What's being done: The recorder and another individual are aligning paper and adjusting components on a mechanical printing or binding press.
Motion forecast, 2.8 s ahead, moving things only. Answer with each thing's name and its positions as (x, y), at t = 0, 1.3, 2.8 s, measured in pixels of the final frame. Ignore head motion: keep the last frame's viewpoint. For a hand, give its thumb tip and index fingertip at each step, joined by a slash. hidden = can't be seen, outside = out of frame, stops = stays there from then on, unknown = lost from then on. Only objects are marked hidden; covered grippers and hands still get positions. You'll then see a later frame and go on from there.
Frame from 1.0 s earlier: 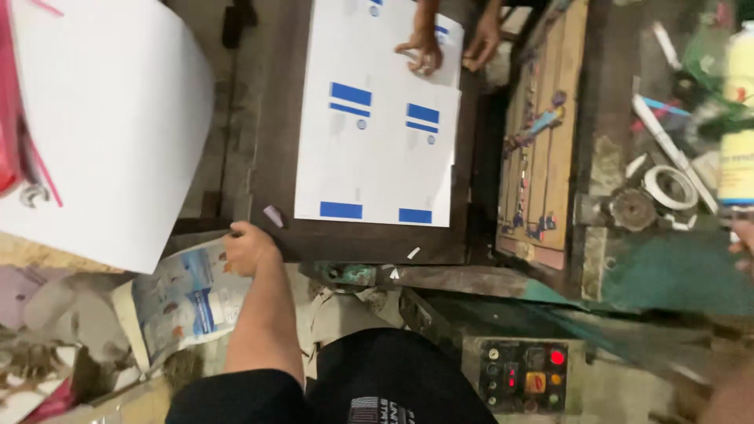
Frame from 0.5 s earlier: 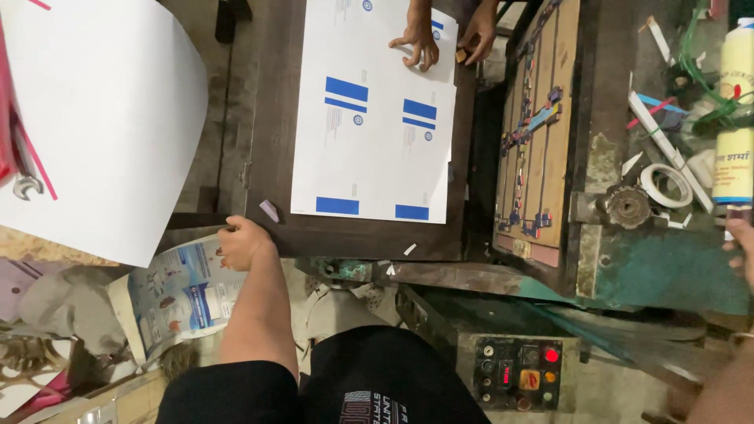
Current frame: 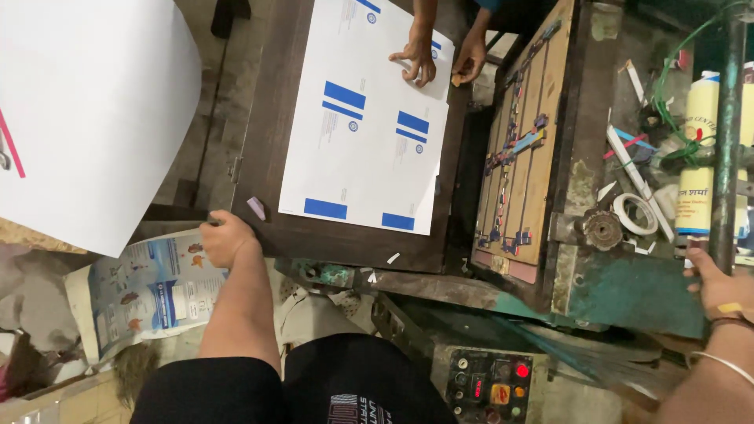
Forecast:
left hand: (212, 214)/(216, 231) (212, 211)/(215, 228) (228, 224)/(228, 238)
right hand: (689, 250)/(688, 275) (687, 252)/(693, 277) (631, 212)/(646, 210)

